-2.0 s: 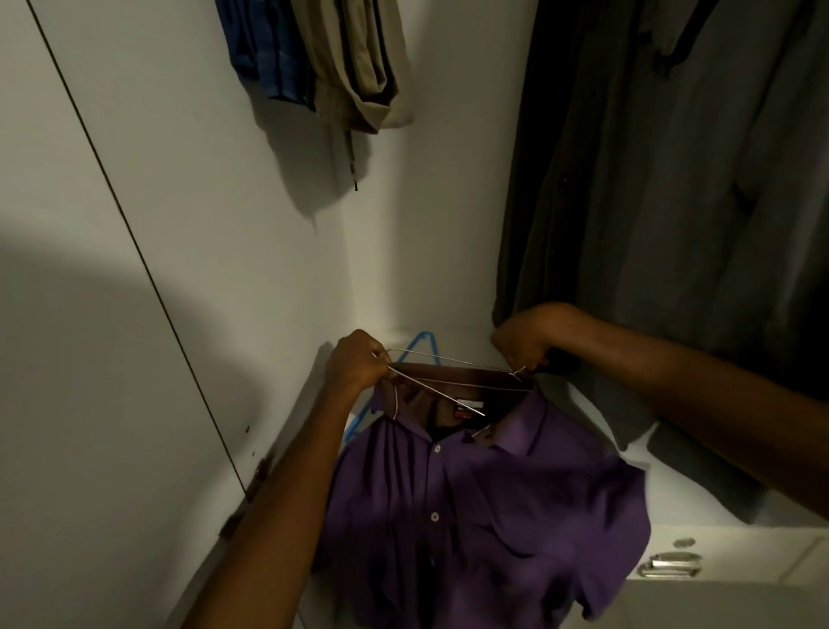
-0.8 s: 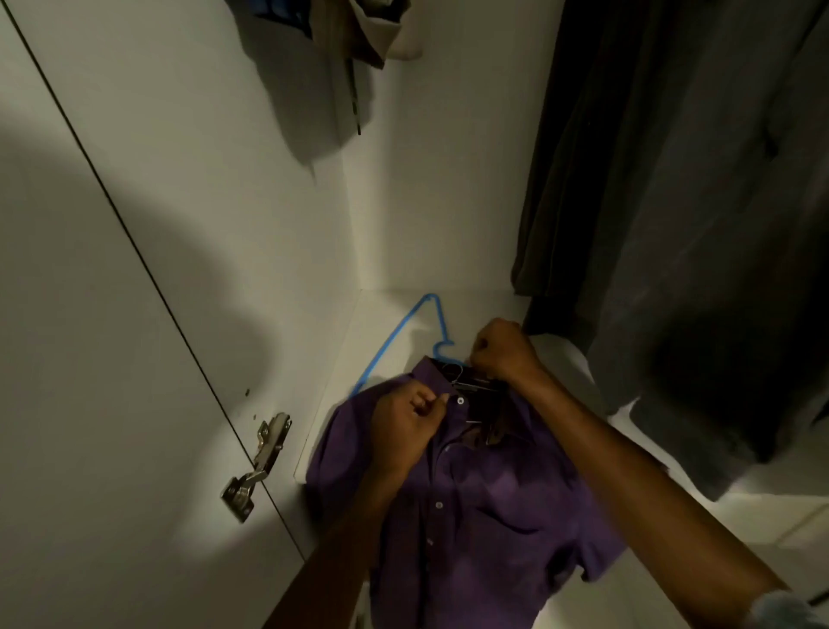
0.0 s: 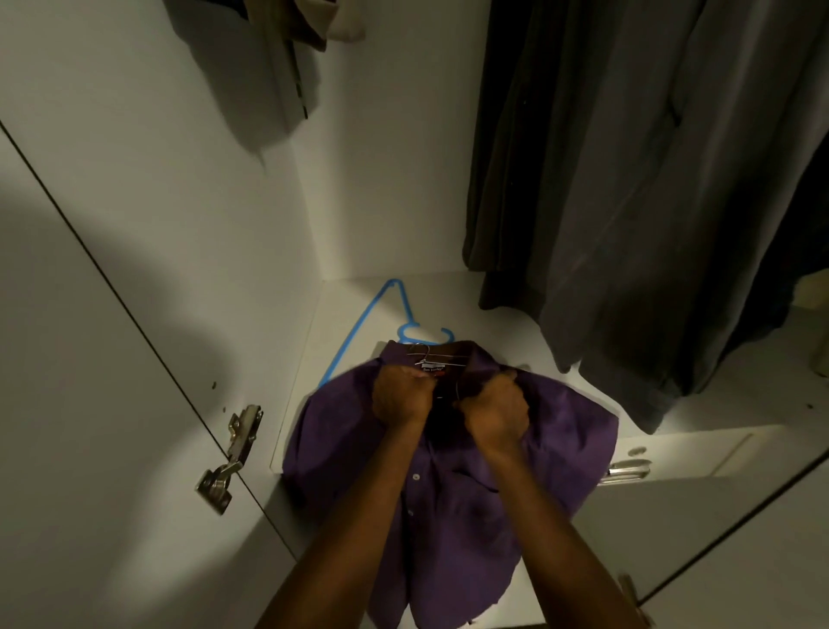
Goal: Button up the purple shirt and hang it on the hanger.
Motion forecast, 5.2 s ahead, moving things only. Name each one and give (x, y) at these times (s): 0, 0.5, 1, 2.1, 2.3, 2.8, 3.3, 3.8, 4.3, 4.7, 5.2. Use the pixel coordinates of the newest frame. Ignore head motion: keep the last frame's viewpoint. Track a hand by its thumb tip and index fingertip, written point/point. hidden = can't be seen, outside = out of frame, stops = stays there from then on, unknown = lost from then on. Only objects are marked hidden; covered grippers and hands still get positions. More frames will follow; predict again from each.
metal wire hanger: (437, 364) (435, 367) (429, 360) (429, 360) (429, 360) (429, 360) (429, 360) (429, 360) (429, 360) (436, 362) (440, 347)
left hand: (434, 378)/(431, 378) (435, 386)/(431, 383) (427, 381)/(423, 379) (431, 380)/(430, 381) (431, 380)/(430, 381) (424, 379)/(425, 381) (432, 387)/(424, 381) (420, 383)/(423, 385) (412, 381)/(405, 374) (419, 364)/(412, 354) (439, 347)/(407, 300)
right hand: (458, 402)/(490, 390) (475, 383)/(481, 380) (454, 385)/(468, 384) (442, 393)/(460, 371) (442, 391)/(459, 372) (434, 395)/(444, 379) (434, 393)/(447, 374) (433, 389)/(453, 371) (464, 385)/(471, 364) (464, 383)/(480, 369) (493, 366)/(492, 363)

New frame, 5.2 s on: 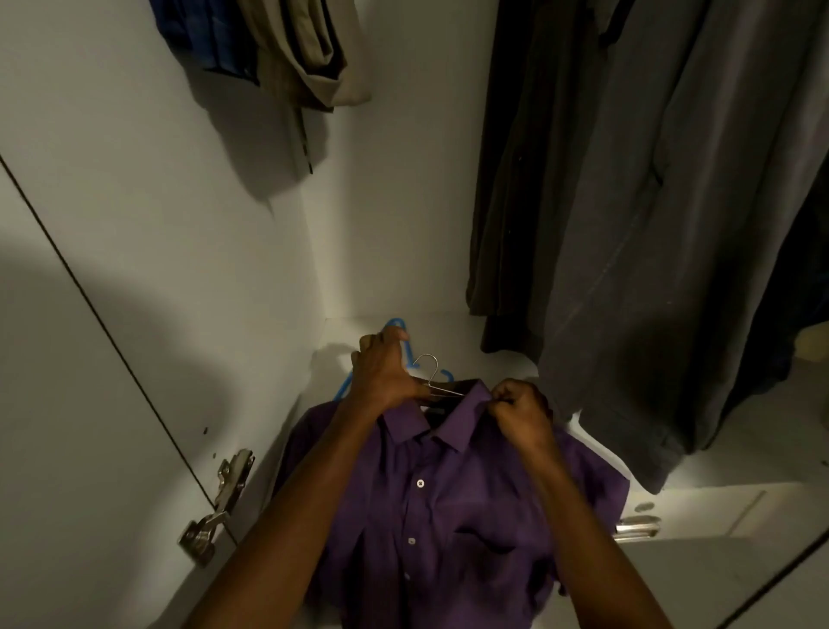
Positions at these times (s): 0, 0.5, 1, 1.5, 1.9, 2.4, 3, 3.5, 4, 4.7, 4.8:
purple button-up shirt: (440, 525) (448, 565) outside outside outside outside (753, 330) (643, 34) outside outside outside
metal wire hanger: (435, 393) (434, 403) (450, 408) (566, 401) outside hidden outside outside outside outside outside
left hand: (436, 391)/(405, 342) (419, 400)/(408, 381) (457, 375)/(429, 360) (517, 301)/(389, 304) (511, 359)/(425, 336) (350, 214)/(342, 245) (429, 17)/(441, 44) outside outside outside outside
right hand: (492, 410)/(491, 408) (507, 411)/(505, 396) (529, 415)/(517, 400) (727, 418)/(690, 444) outside outside unknown

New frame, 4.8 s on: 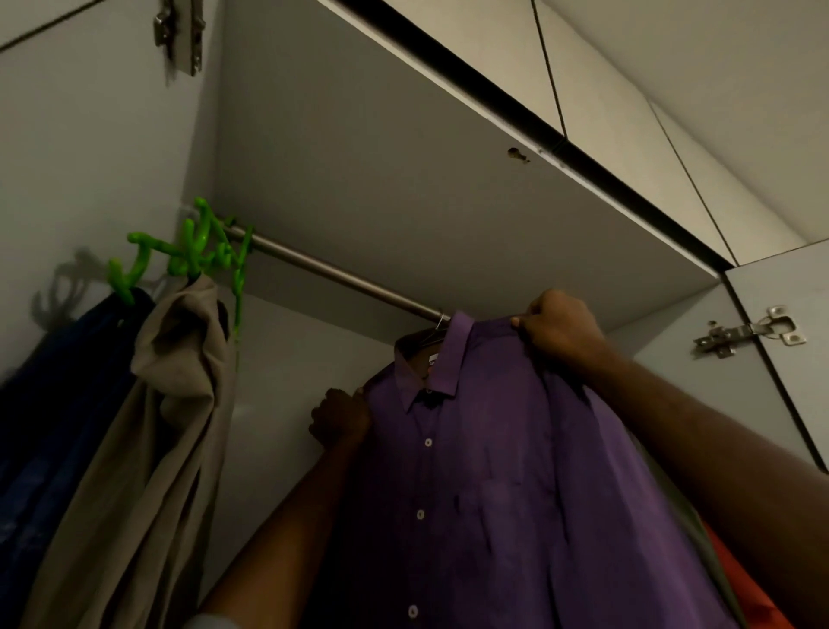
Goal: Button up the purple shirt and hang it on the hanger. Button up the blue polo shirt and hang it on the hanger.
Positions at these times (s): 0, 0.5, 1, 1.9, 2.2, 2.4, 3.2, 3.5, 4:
purple button-up shirt: (473, 506) (482, 608) outside hidden hidden hidden hidden hidden hidden
metal wire hanger: (430, 341) (457, 326) hidden hidden hidden hidden hidden hidden hidden
left hand: (358, 391)/(340, 407) (354, 507)/(335, 519) outside unknown
right hand: (510, 319)/(529, 332) (547, 384)/(581, 367) outside/(653, 551) unknown

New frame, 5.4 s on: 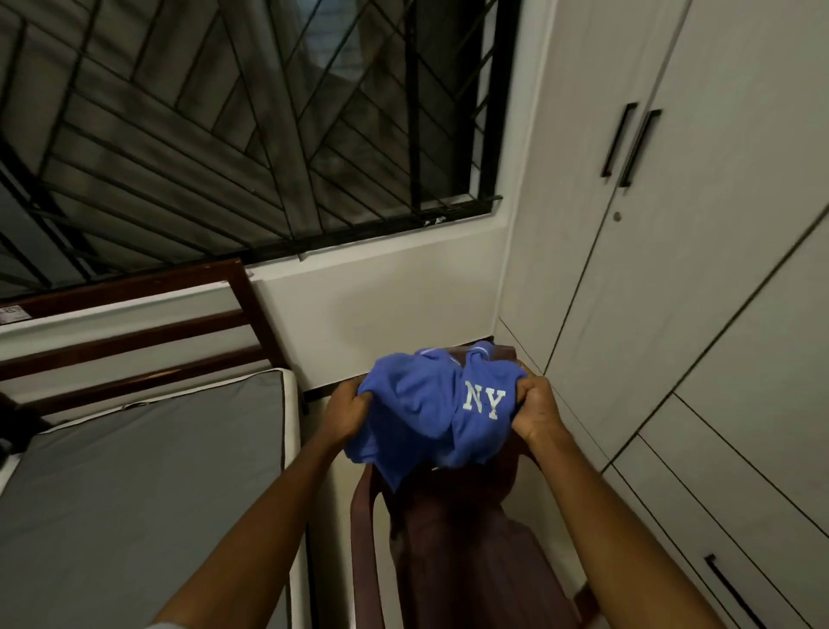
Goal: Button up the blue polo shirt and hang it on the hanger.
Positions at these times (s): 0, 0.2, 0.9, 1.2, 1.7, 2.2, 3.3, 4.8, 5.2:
blue NY polo shirt: (434, 412) (470, 500) outside outside hidden hidden hidden hidden hidden
left hand: (370, 392)/(382, 396) (401, 494)/(416, 484) outside outside unknown
right hand: (501, 386)/(498, 380) (544, 441)/(519, 436) outside unknown

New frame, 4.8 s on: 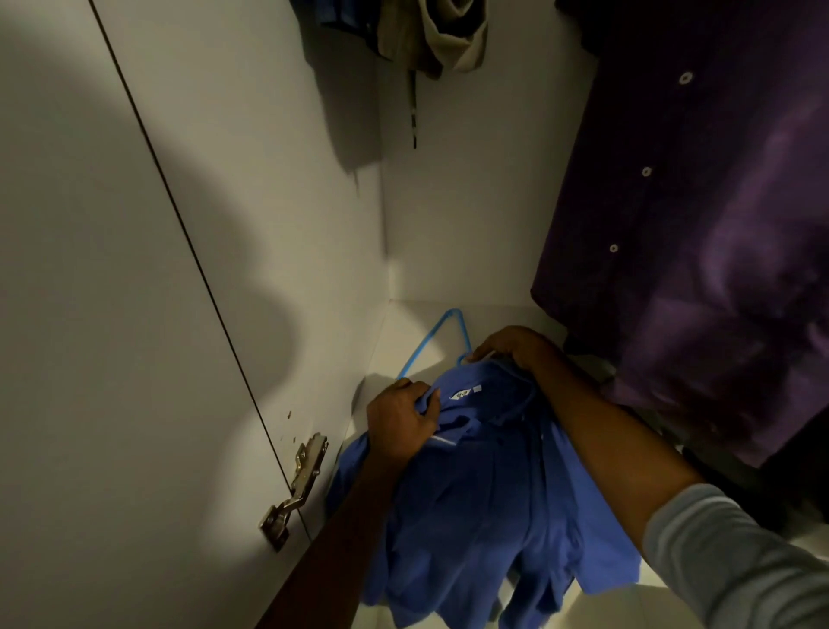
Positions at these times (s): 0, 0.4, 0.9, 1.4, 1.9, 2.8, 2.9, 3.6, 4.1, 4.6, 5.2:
blue NY polo shirt: (473, 499) (474, 494) (475, 502) (474, 500) (473, 489) (471, 474) (469, 475) (469, 473) (485, 480) (514, 495) (495, 502)
blue plastic hanger: (439, 349) (431, 329) (448, 261) (463, 269) (457, 321) (455, 323) (465, 327) (500, 350) (484, 352) (492, 364) (501, 377)
left hand: (436, 389)/(426, 405) (435, 389)/(418, 411) (424, 379)/(421, 386) (412, 357)/(414, 377) (418, 320)/(411, 350) (433, 283)/(435, 292) (421, 281)/(423, 289) (411, 285)/(404, 285) (426, 298)/(444, 296) (448, 313)/(455, 311) (470, 400)/(457, 410)
right hand: (462, 364)/(485, 375) (453, 330)/(467, 341) (488, 270)/(502, 281) (507, 269)/(513, 276) (482, 311)/(477, 306) (489, 307)/(481, 308) (502, 307)/(500, 311) (519, 330)/(541, 334) (497, 363)/(517, 356) (480, 361)/(490, 355) (522, 386)/(532, 414)

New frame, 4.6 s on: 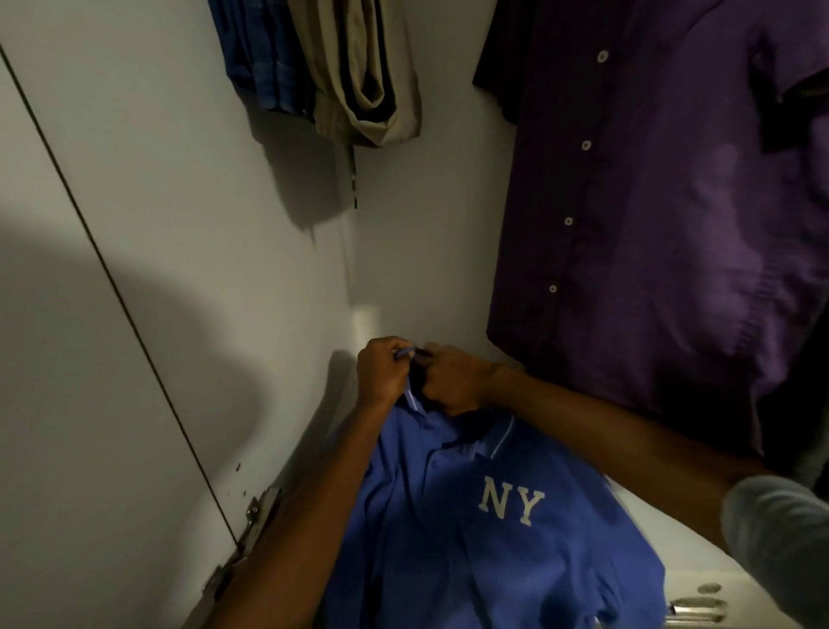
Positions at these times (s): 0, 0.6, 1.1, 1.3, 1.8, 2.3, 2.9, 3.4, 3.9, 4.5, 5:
blue NY polo shirt: (479, 538) (461, 548) (449, 562) (443, 562) (445, 560) (443, 558) (447, 563) (444, 559) stops
blue plastic hanger: (452, 404) (462, 417) (447, 429) stops
left hand: (407, 356)/(413, 354) (432, 442)/(419, 453) (412, 481)/(414, 500) (415, 475)/(415, 491) (427, 465)/(425, 461) (418, 466)/(425, 463) (422, 453)/(426, 447) (428, 455)/(432, 449) (429, 457)/(430, 456) (435, 455)/(430, 454) (427, 454)/(432, 460)
right hand: (440, 402)/(449, 396) (482, 424)/(493, 453) (438, 470)/(454, 460) (430, 462)/(451, 478) (475, 470)/(462, 471) (450, 456)/(450, 464) (448, 463)/(463, 455) (444, 463)/(449, 453) (452, 467)/(446, 449) (443, 464)/(444, 453) (443, 463)/(456, 444)

